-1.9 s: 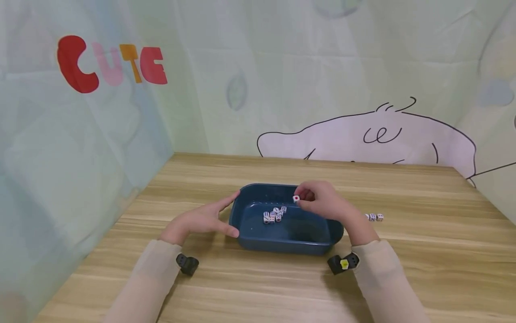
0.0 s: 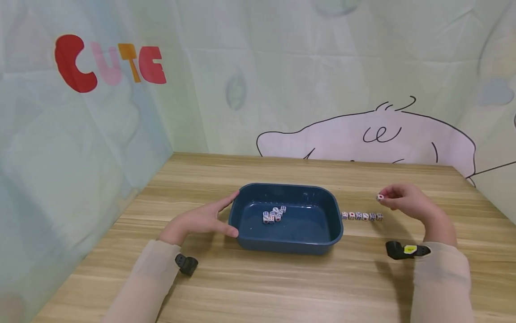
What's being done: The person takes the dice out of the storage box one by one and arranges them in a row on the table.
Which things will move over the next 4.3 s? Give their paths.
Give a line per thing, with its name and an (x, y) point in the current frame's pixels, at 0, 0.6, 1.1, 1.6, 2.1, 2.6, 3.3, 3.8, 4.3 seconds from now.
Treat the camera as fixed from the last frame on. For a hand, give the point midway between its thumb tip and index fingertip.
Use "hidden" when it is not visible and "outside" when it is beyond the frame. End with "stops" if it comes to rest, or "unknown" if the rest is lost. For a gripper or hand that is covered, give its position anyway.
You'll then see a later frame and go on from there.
small white die: (381, 196) (388, 210) (388, 214) stops
right hand: (366, 199) (375, 213) (376, 218) (376, 219) (376, 202) (352, 182) (316, 183) (290, 190) (273, 202)

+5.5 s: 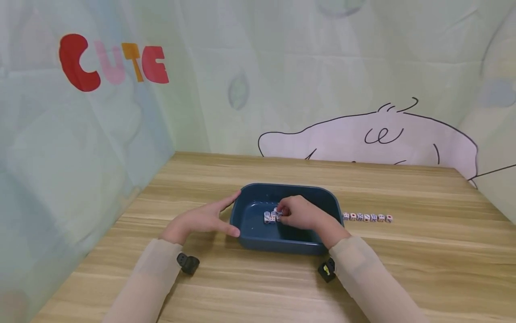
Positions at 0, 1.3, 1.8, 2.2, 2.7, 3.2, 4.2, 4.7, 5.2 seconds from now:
small white die: (279, 218) (280, 218) (281, 218) (281, 216) (282, 213) (285, 207) (329, 184) (348, 183) (377, 187)
right hand: (269, 215) (269, 219) (270, 219) (270, 216) (272, 214) (276, 209) (318, 187) (336, 184) (364, 189)

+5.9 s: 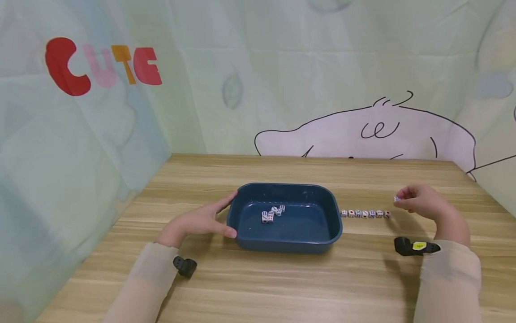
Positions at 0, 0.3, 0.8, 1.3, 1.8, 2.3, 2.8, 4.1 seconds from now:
small white die: (397, 199) (398, 206) (395, 213) stops
right hand: (383, 201) (385, 210) (383, 215) (383, 215) (373, 192) (316, 188) (278, 199) (274, 209)

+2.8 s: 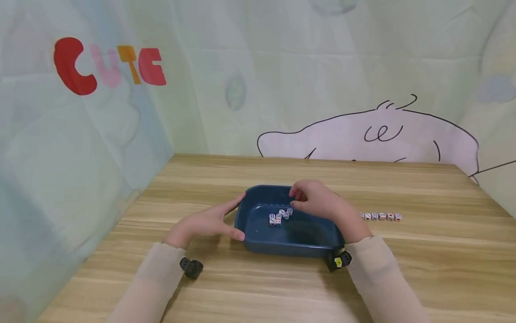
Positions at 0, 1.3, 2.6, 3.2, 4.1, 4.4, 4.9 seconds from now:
small white die: (289, 211) (289, 211) (289, 214) (293, 206) (371, 190) (398, 188) (416, 206)
right hand: (282, 200) (278, 210) (281, 214) (284, 205) (357, 189) (382, 189) (401, 206)

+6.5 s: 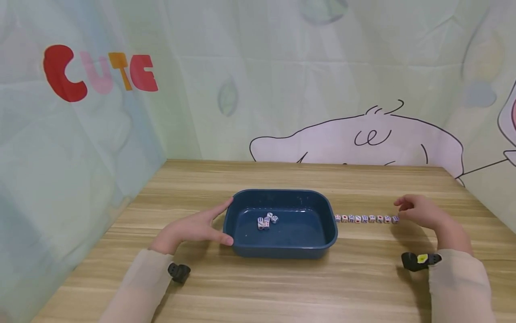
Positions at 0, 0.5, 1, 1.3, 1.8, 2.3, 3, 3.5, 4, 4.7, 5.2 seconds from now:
small white die: (274, 219) (274, 219) (274, 219) (274, 219) (274, 219) (273, 220) (273, 216) (282, 208) (302, 202) (354, 198) (394, 206)
right hand: (383, 210) (328, 181) (274, 189) (264, 203) (262, 210) (263, 220) (265, 215) (273, 208) (294, 202) (342, 200) (381, 207)

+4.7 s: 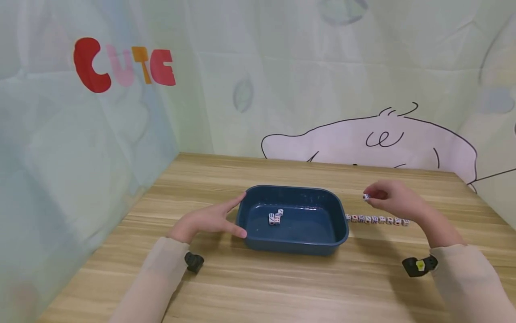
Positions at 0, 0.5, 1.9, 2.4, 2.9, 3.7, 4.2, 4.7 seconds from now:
small white die: (366, 196) (405, 207) hidden (415, 222) stops
right hand: (353, 199) (391, 207) unknown

